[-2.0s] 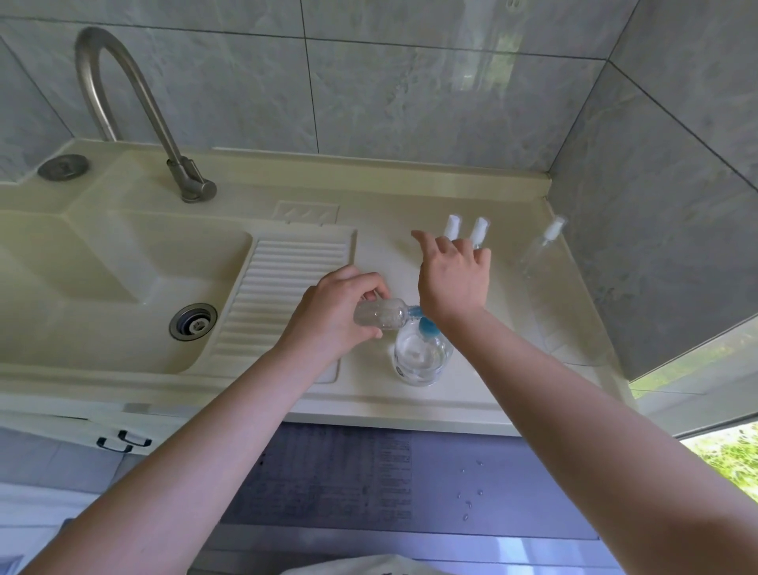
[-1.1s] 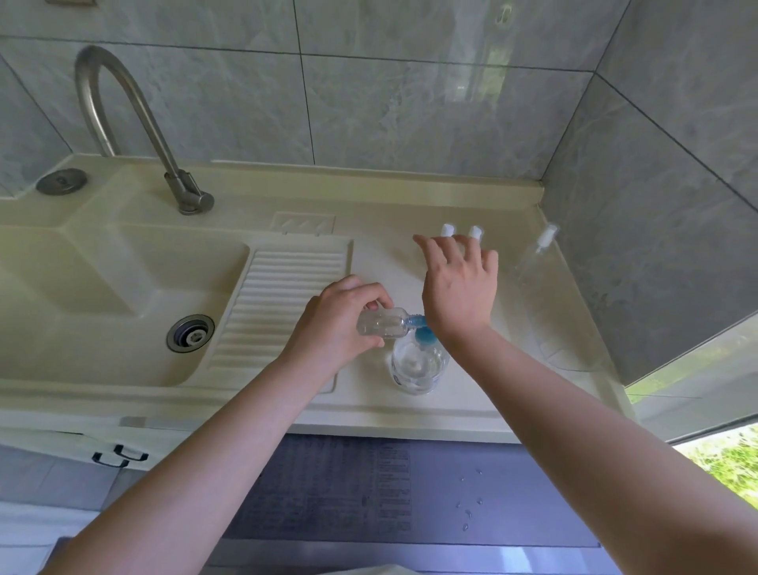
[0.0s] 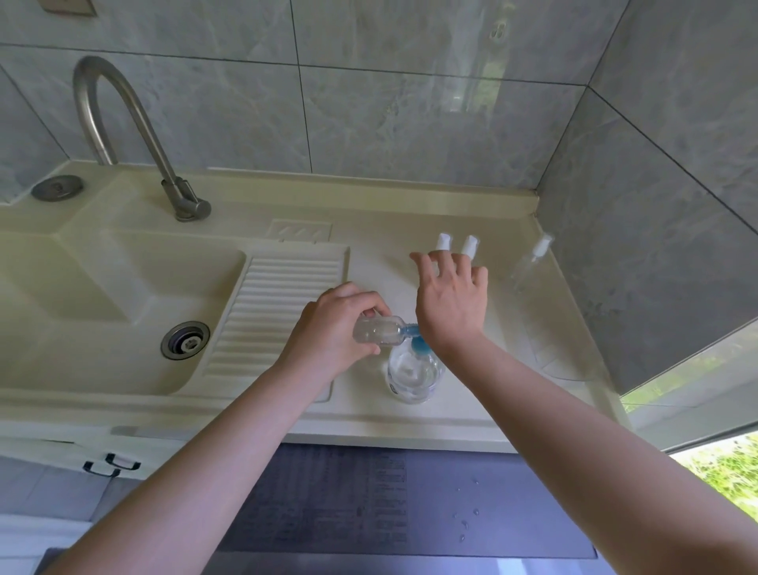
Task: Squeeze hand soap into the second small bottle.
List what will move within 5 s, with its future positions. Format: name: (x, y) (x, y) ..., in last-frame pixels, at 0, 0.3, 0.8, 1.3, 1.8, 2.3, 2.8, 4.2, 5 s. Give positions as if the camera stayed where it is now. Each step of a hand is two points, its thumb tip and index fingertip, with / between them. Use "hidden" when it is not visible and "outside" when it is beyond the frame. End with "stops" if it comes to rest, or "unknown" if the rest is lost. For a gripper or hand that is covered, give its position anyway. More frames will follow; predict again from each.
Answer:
right hand: (437, 287)/(424, 254) (439, 284)/(424, 249) (443, 283)/(427, 259) (442, 287)/(423, 257) (443, 284)/(426, 249) (436, 290)/(423, 261) (434, 296)/(425, 271) (437, 289)/(420, 251) (437, 293)/(419, 261)

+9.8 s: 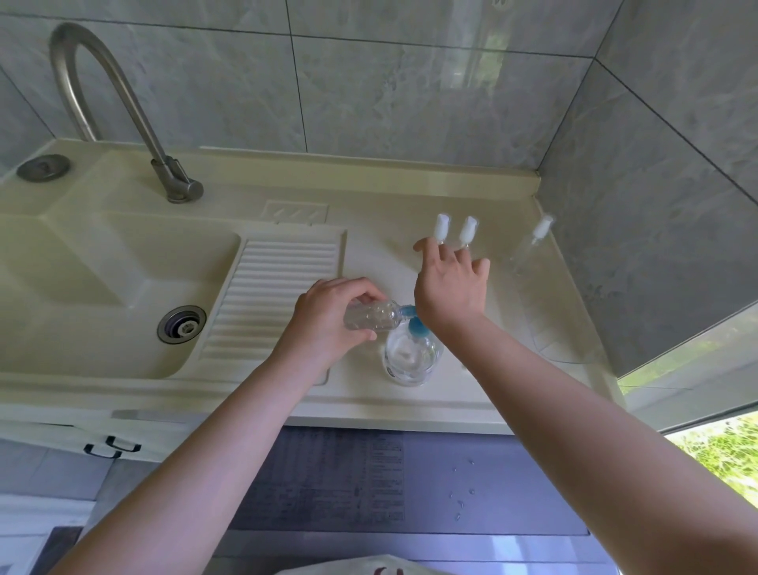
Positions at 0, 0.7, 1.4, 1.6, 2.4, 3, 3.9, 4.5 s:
right hand: (440, 276)/(425, 246) (439, 276)/(428, 251) (433, 273)/(421, 253) (435, 268)/(421, 239) (437, 266)/(424, 239) (436, 273)/(418, 252) (429, 269)/(409, 249) (430, 272)/(420, 227)

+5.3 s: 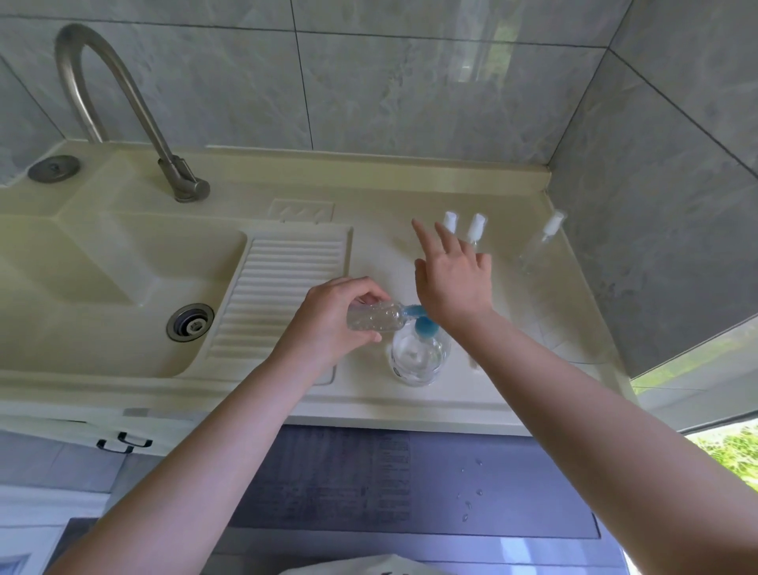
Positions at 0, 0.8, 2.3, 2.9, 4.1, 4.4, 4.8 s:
right hand: (425, 257)/(424, 213) (418, 246)/(437, 198) (428, 257)/(427, 218) (437, 267)/(432, 231) (418, 270)/(422, 247) (414, 257)/(425, 236) (408, 257)/(416, 236)

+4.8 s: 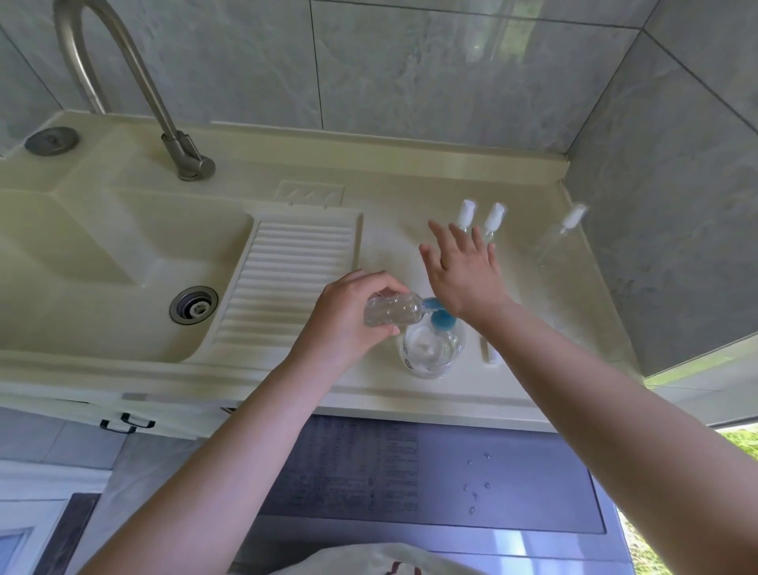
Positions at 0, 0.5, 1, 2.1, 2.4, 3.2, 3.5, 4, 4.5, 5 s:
right hand: (426, 247)/(434, 224) (431, 251)/(433, 230) (430, 247)/(433, 220) (440, 245)/(434, 216) (433, 245)/(435, 212) (431, 247)/(433, 218) (436, 248)/(435, 223) (436, 242)/(444, 211) (432, 242)/(444, 207) (440, 254)/(432, 219)

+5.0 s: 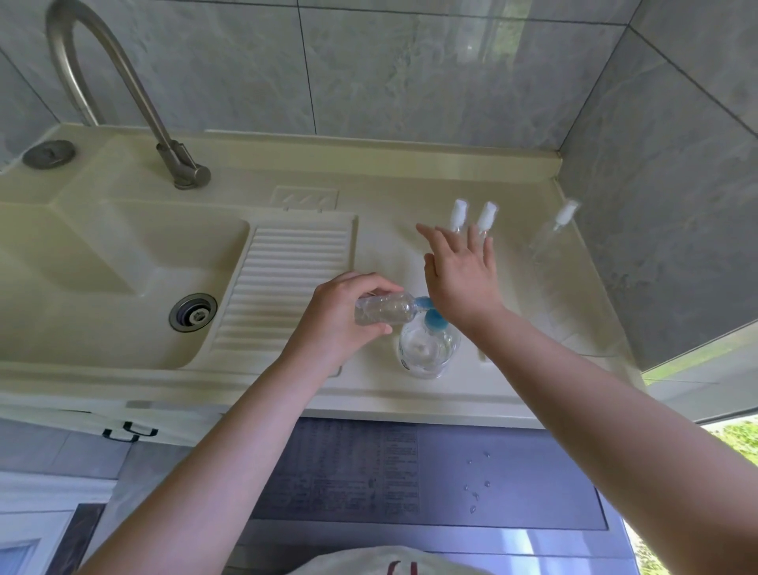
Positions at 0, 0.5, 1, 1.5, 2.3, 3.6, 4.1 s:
right hand: (432, 254)/(424, 220) (428, 255)/(423, 226) (428, 245)/(428, 215) (427, 259)/(424, 235) (431, 257)/(424, 238) (423, 260)/(422, 235) (427, 252)/(435, 220)

